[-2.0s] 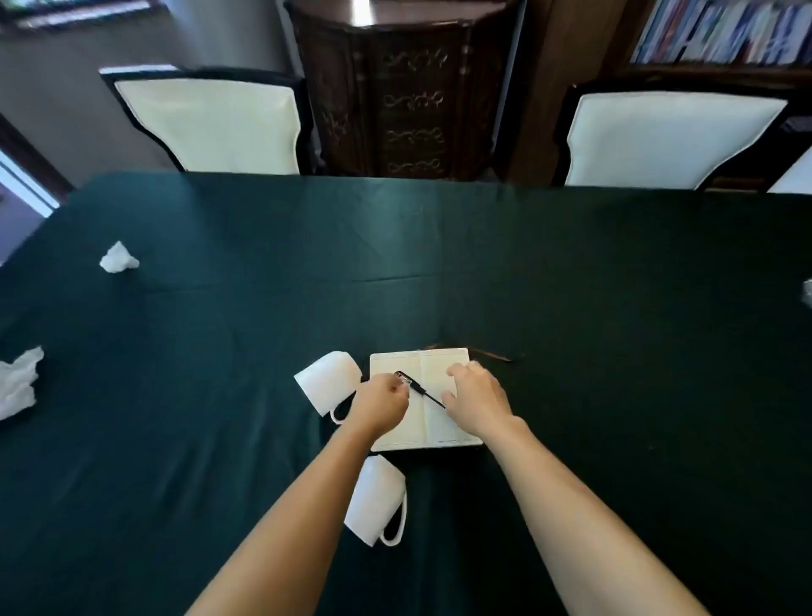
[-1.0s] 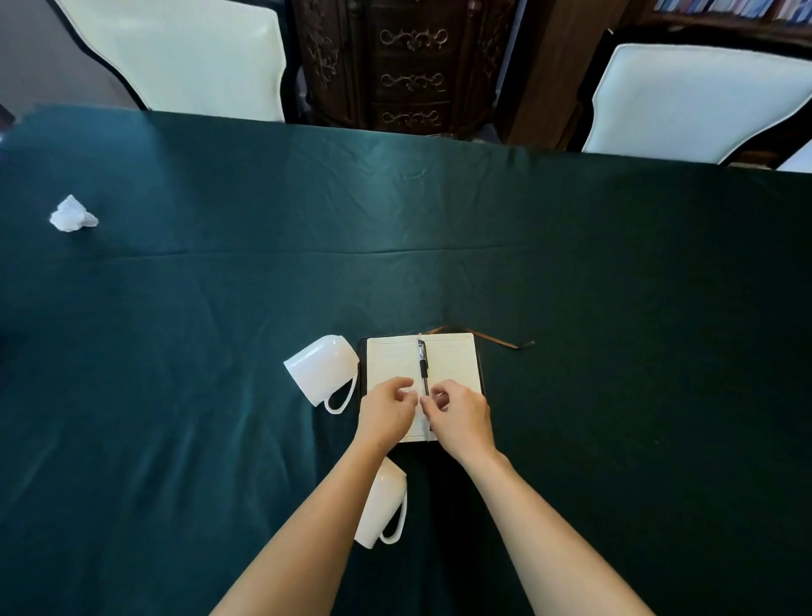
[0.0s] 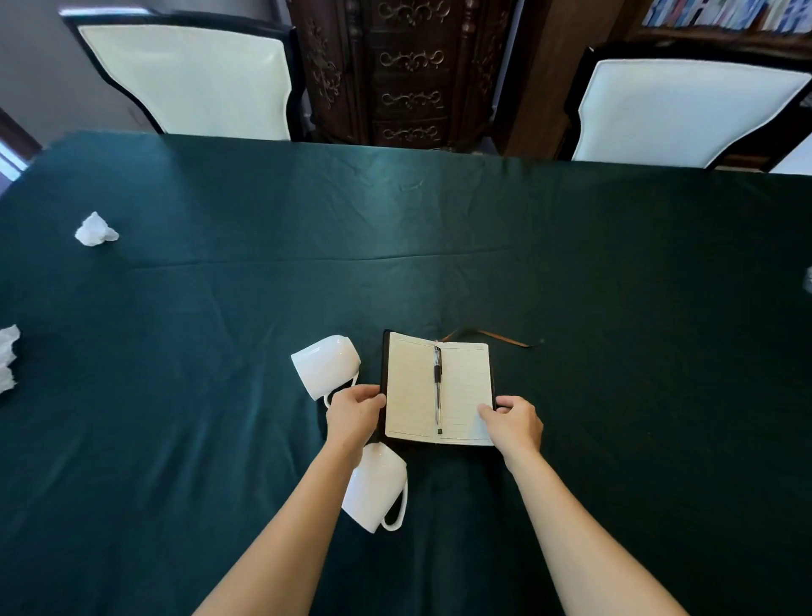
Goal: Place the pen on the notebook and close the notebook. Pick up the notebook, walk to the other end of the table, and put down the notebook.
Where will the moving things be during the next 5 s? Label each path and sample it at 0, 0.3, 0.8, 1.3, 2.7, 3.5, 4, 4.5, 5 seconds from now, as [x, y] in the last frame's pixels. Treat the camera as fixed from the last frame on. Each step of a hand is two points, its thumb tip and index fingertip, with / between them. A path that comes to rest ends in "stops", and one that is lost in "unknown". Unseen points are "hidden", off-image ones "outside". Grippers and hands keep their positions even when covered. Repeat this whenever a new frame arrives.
brown leather notebook: [439, 390] [458, 388] [468, 386] [466, 393] outside hidden hidden hidden hidden
left hand: [379, 397]/[377, 387] [419, 384]/[418, 377] [461, 418]/[464, 414] [453, 417]/[436, 392] outside unknown
right hand: [482, 405]/[498, 401] [483, 405]/[498, 402] [493, 381]/[485, 398] [487, 405]/[486, 401] outside unknown

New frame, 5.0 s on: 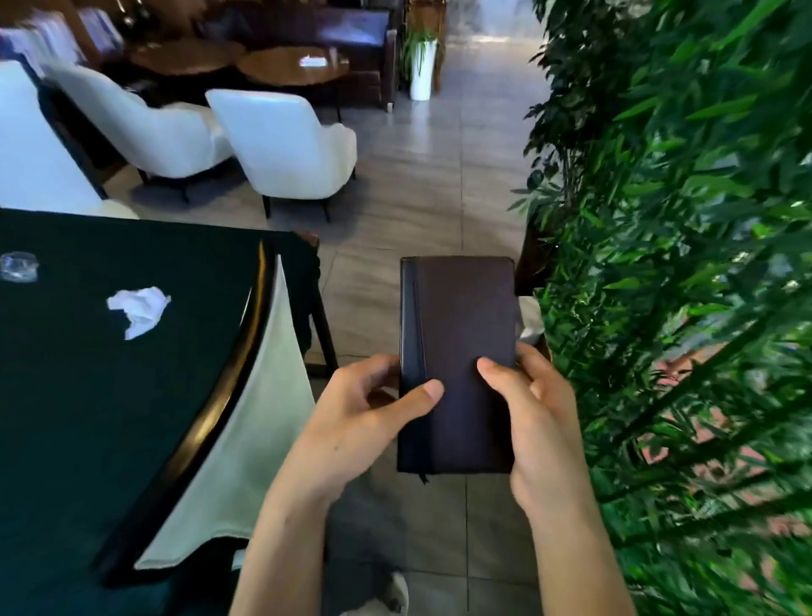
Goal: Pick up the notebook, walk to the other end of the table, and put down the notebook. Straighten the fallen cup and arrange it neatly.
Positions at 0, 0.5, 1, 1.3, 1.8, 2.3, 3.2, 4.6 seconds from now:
brown leather notebook: [457, 365] [453, 271] [455, 191] [408, 178] [302, 127] [220, 166] [240, 258] hidden
left hand: [435, 383]/[439, 370] [438, 278]/[443, 278] [446, 197]/[445, 204] [401, 184]/[404, 188] [296, 129]/[298, 135] [220, 166]/[219, 180] [249, 260]/[248, 274] [254, 439]/[207, 555]
right hand: [481, 366]/[474, 342] [470, 266]/[462, 261] [470, 186]/[460, 188] [424, 177]/[417, 176] [319, 132]/[313, 131] [243, 175]/[230, 157] [255, 252]/[255, 252] [195, 400]/[66, 390]

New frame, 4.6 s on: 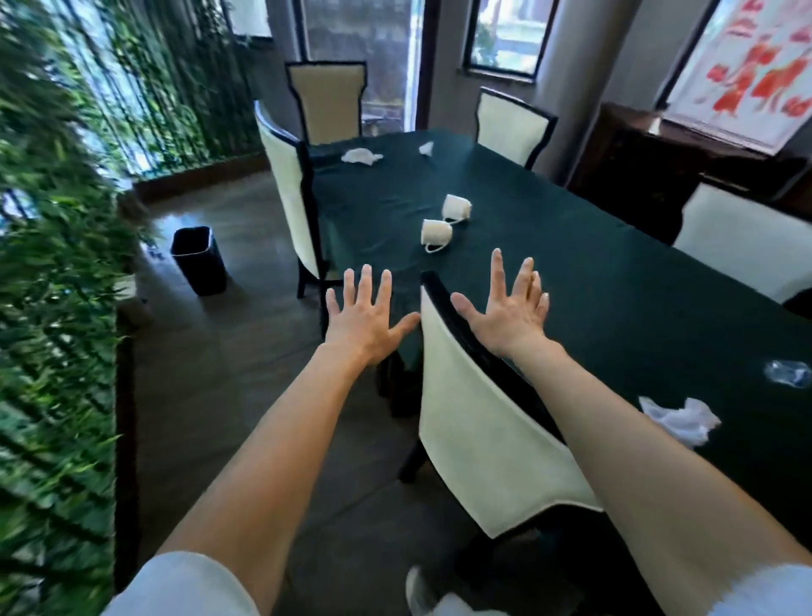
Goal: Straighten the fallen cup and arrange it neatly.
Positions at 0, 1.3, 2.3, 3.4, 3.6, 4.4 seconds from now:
white ceramic mug: [436, 234] [436, 234] [436, 233] [424, 224] [409, 214] [386, 202]
left hand: [415, 313]/[381, 269] [361, 209]/[345, 200] [418, 205]/[414, 217] [424, 200]/[427, 204] [410, 194]/[413, 193] [390, 192]/[388, 201]
right hand: [455, 292]/[500, 252] [414, 226]/[438, 206] [436, 231]/[448, 212] [410, 228]/[438, 226] [396, 218]/[418, 216] [376, 220]/[404, 215]

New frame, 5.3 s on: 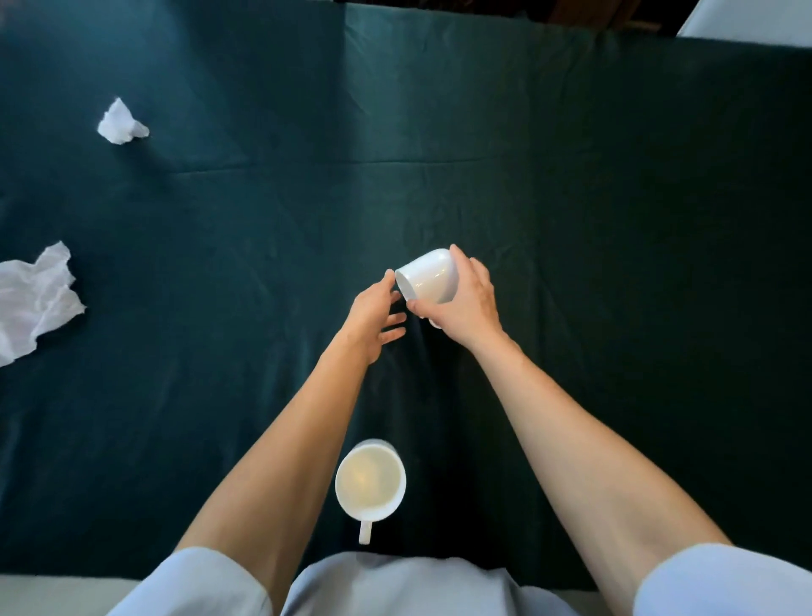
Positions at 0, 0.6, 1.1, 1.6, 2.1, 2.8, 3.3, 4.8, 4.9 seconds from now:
white ceramic mug: [428, 278] [452, 308] [485, 405] [474, 482] [477, 480] [480, 475] [480, 475] hidden hidden
left hand: [394, 272]/[406, 282] [407, 290]/[415, 300] [460, 406]/[475, 399] [459, 511]/[466, 480] [464, 532]/[463, 476] [339, 532]/[336, 527] [377, 524]/[385, 529] unknown
right hand: [411, 304]/[456, 248] [445, 321]/[485, 274] [505, 419]/[514, 389] [501, 498]/[486, 472] [499, 482]/[490, 465] [500, 526]/[497, 528] [474, 512]/[460, 527] unknown

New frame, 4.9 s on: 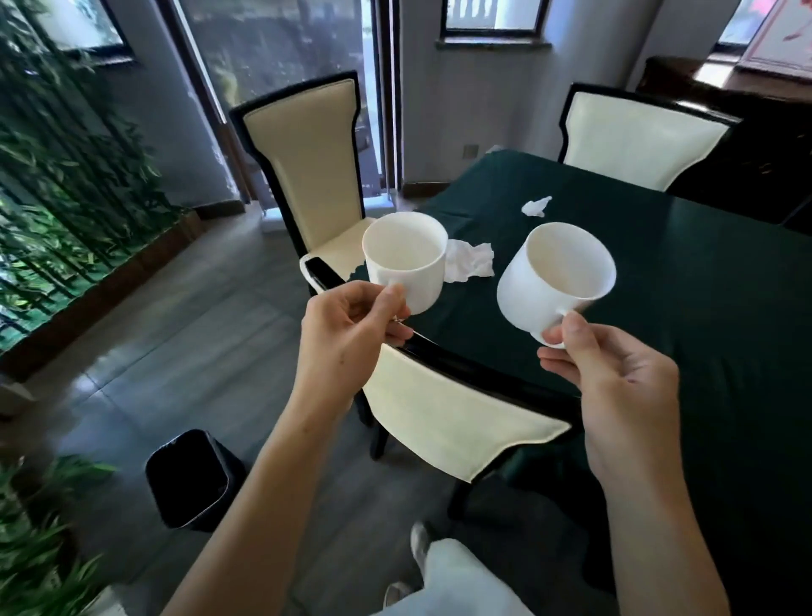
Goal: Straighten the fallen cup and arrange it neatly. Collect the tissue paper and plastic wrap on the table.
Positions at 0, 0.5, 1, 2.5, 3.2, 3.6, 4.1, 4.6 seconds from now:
white ceramic mug: [405, 260] [372, 200] [377, 214] [369, 267] stops
white ceramic mug: [556, 278] [479, 208] [443, 229] [427, 304] stops
large white tissue: [468, 260] [468, 260] [468, 260] [468, 260] [460, 258] [485, 250] [483, 263] [483, 261]
left hand: [392, 285]/[405, 308] [359, 211]/[367, 227] [364, 214]/[364, 224] [378, 226]/[376, 240] [465, 246]/[455, 240] [481, 242]/[486, 243] [476, 252]/[478, 255] [475, 249]/[480, 252]
right hand: [578, 320]/[550, 339] [479, 229]/[465, 242] [436, 236]/[427, 246] [453, 301]/[446, 298] [478, 257]/[472, 260] [487, 236]/[484, 234] [533, 211]/[534, 208] [529, 210]/[524, 213]

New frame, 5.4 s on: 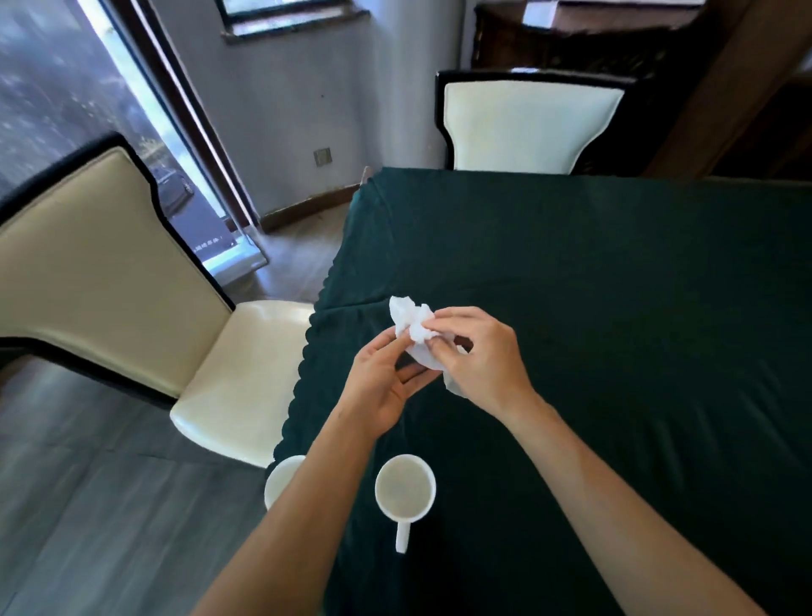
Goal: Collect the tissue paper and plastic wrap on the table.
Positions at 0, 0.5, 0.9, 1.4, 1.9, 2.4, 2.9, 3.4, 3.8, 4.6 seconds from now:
large white tissue: [426, 345] [503, 524] outside outside hidden hidden hidden hidden hidden outside
left hand: [415, 329]/[431, 323] [492, 479]/[526, 496] outside outside unknown
right hand: [436, 339]/[427, 324] [513, 521]/[503, 490] outside unknown

